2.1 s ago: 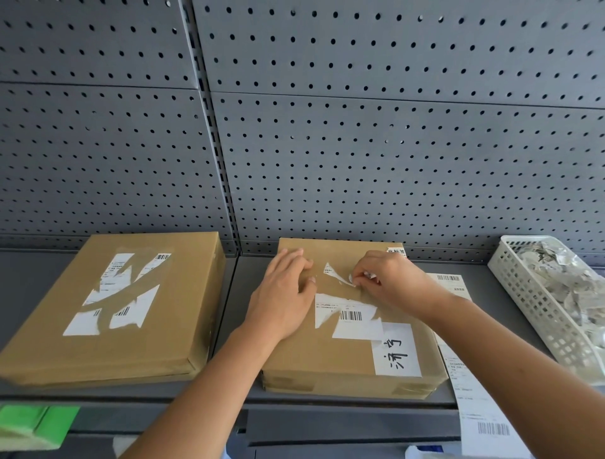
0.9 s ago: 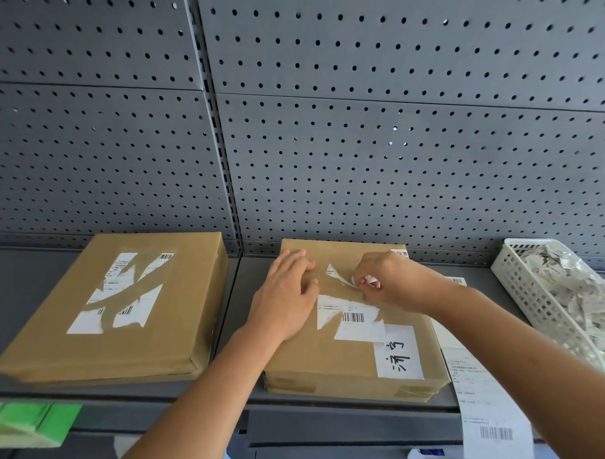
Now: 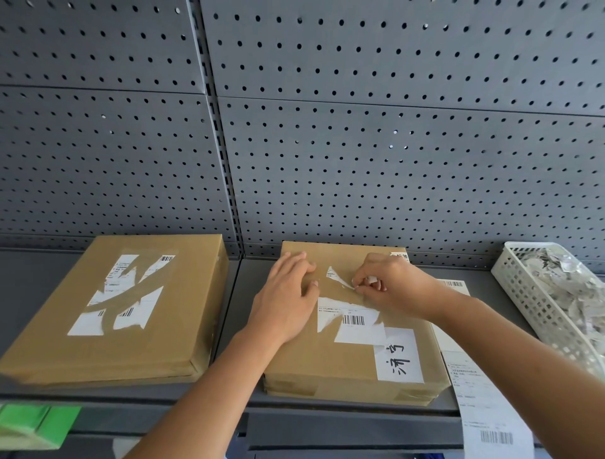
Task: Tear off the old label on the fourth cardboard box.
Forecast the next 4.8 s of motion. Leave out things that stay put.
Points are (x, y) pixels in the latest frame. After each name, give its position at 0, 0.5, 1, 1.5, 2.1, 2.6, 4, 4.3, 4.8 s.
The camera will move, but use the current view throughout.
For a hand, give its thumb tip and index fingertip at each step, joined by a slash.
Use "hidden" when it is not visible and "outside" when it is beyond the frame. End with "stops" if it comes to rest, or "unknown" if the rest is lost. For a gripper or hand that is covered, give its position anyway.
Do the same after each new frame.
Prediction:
right hand: (362, 287)/(358, 288) (359, 261)/(355, 267) (373, 257)/(355, 266) (351, 258)/(341, 263) (346, 261)/(334, 270) (343, 258)/(332, 265) (329, 271)/(337, 269) stops

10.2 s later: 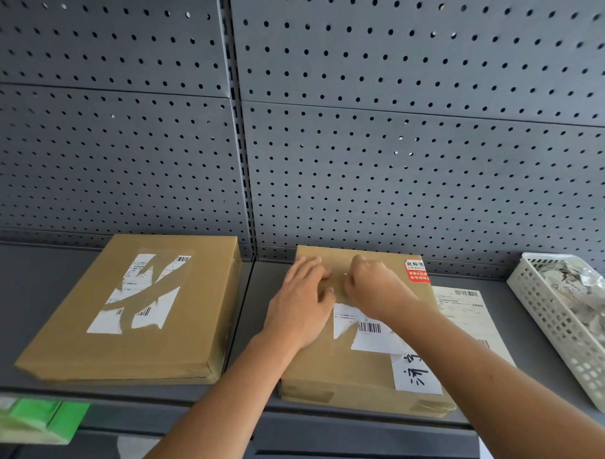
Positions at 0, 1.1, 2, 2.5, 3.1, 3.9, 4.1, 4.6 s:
small white label scrap: (346, 276) (361, 290) (362, 291) (364, 291) hidden hidden hidden (475, 298)
right hand: (349, 275)/(360, 280) (377, 275)/(370, 283) (372, 281)/(364, 290) (379, 283)/(366, 290) (364, 289)/(358, 289) (364, 294)/(364, 288) (375, 287)/(374, 289) (463, 296)/(455, 285)

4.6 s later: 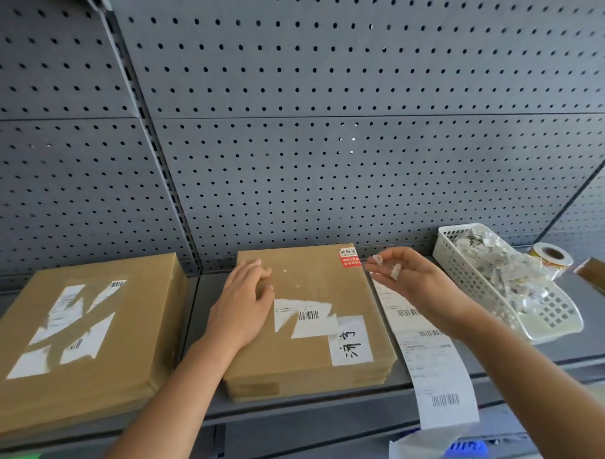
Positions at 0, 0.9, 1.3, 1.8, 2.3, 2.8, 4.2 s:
small white label scrap: (395, 272) (537, 266) (531, 273) (543, 272) hidden hidden hidden
right hand: (385, 271)/(379, 263) (537, 263)/(538, 264) (533, 272)/(542, 276) (545, 273)/(545, 275) (517, 245)/(510, 245) (374, 258)/(362, 258) (285, 300)/(278, 298)

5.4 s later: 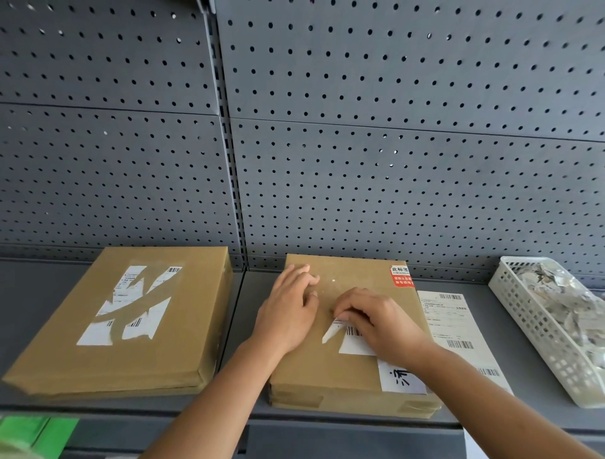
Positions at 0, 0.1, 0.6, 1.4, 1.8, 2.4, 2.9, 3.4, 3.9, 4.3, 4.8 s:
torn white barcode label: (354, 335) (355, 335) (363, 338) (371, 341) (368, 342) (358, 343) (351, 340) (347, 343) (348, 344) (361, 341) (357, 345)
right hand: (343, 314)/(336, 318) (348, 316)/(340, 319) (372, 314)/(361, 318) (418, 325)/(408, 328) (405, 329)/(384, 334) (340, 345)/(356, 337) (341, 348)/(359, 346) (348, 342)/(363, 343) (350, 339)/(363, 341) (346, 345)/(352, 342) (352, 334)/(352, 339)

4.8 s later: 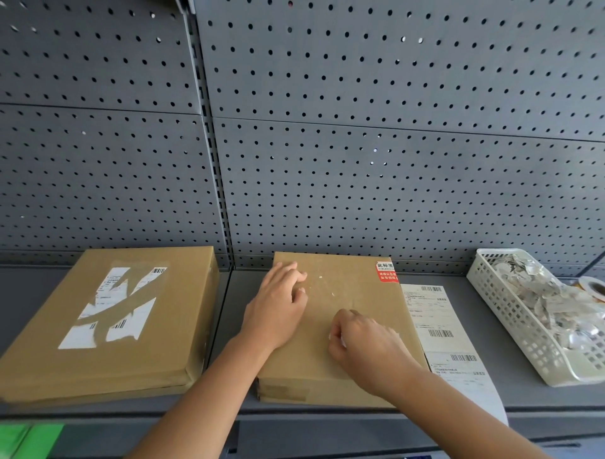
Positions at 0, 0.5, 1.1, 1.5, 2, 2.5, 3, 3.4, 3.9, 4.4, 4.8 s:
torn white barcode label: (342, 337) (344, 328) (350, 330) (368, 326) (387, 320) (491, 299) outside (602, 298) (600, 310) (592, 304) (592, 304)
right hand: (337, 326)/(337, 331) (334, 323)/(343, 326) (351, 319)/(351, 327) (370, 316)/(370, 324) (398, 307)/(396, 315) (479, 293)/(461, 284) (584, 283)/outside (590, 290)/(591, 282) (581, 308)/(578, 297) (565, 280)/(552, 273) (451, 274)/(437, 272)

